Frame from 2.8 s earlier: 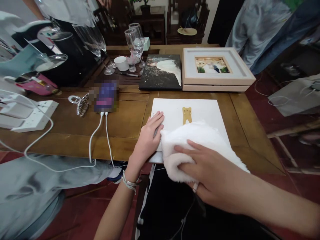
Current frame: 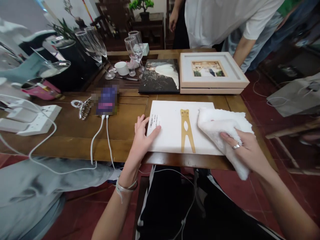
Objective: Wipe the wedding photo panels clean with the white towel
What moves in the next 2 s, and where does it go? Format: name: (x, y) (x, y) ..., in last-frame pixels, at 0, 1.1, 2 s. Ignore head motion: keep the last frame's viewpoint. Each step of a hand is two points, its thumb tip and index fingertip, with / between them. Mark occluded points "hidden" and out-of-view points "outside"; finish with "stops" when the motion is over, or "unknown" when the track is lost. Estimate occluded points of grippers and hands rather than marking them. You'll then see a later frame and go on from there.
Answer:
white towel: (225, 132) (246, 135) (213, 138)
white close-up wedding photo panel: (185, 127) (200, 126) (140, 147)
left hand: (160, 128)/(153, 119) (168, 171)/(172, 148) (135, 168)/(132, 154)
right hand: (222, 134)/(233, 145) (231, 115)/(221, 109) (187, 124)/(196, 127)

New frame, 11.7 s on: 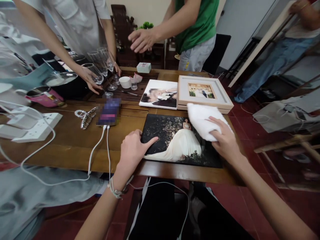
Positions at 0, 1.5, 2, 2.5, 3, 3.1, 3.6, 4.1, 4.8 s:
white towel: (206, 121) (203, 120) (208, 153) (207, 143) (194, 121) (195, 123) (193, 138) (189, 160) (185, 152)
left hand: (156, 137)/(143, 137) (156, 137)/(157, 125) stops
right hand: (216, 137)/(207, 137) (206, 133)/(193, 128) (224, 176)/(204, 170) (214, 165)/(198, 161) (195, 134)/(183, 131) (196, 138)/(185, 135) (199, 156)/(186, 153) (198, 188)/(183, 186) (187, 177)/(171, 170)

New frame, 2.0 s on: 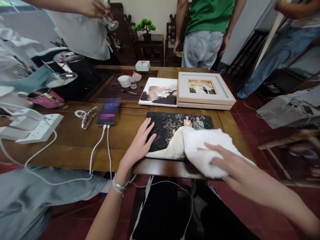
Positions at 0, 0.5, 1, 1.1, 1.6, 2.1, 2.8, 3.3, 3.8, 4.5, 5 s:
white towel: (210, 151) (209, 140) (196, 117) (197, 120) (194, 136) (191, 158) (186, 150) (185, 119) (180, 133) (189, 141) (168, 113)
right hand: (228, 174)/(207, 168) (216, 163)/(200, 158) (196, 132)/(185, 128) (198, 136)/(186, 132) (201, 154)/(188, 151) (201, 186)/(185, 184) (189, 175)/(173, 168) (182, 129)/(173, 122) (182, 151)/(168, 142) (197, 160)/(180, 154) (165, 123)/(156, 119)

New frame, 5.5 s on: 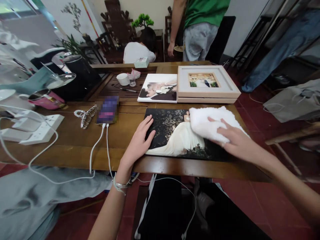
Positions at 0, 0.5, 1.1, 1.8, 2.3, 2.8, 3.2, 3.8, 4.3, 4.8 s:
white towel: (214, 124) (208, 118) (206, 141) (214, 149) (206, 117) (270, 79) (209, 129) (207, 115) (205, 131) (208, 154)
right hand: (222, 141)/(216, 143) (209, 125)/(211, 128) (227, 160)/(213, 158) (235, 170)/(219, 164) (203, 125)/(203, 125) (234, 123)/(223, 124) (221, 152)/(200, 150) (217, 133)/(198, 131) (220, 151)/(198, 150) (222, 181)/(200, 180)

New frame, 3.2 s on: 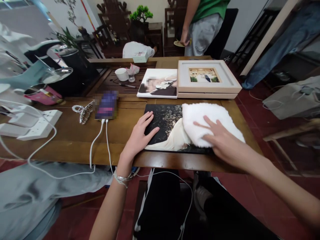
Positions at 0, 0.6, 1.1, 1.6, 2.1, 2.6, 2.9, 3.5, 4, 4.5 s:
white towel: (209, 124) (208, 110) (206, 126) (208, 149) (195, 108) (187, 114) (181, 134) (188, 118) (194, 113) (177, 146)
left hand: (158, 127)/(157, 114) (158, 128)/(157, 114) (156, 127)/(157, 114) (155, 126)/(157, 114) (154, 126)/(157, 115) (153, 125)/(157, 115) (152, 125)/(157, 115) (152, 124)/(157, 114) (152, 124)/(158, 115) (147, 121)/(151, 110)
right hand: (221, 147)/(200, 145) (217, 129)/(198, 127) (220, 146)/(198, 145) (221, 175)/(200, 173) (199, 125)/(181, 120) (187, 130)/(171, 125) (170, 152)/(164, 150) (180, 133)/(170, 128) (193, 129)/(178, 123) (185, 167)/(167, 170)

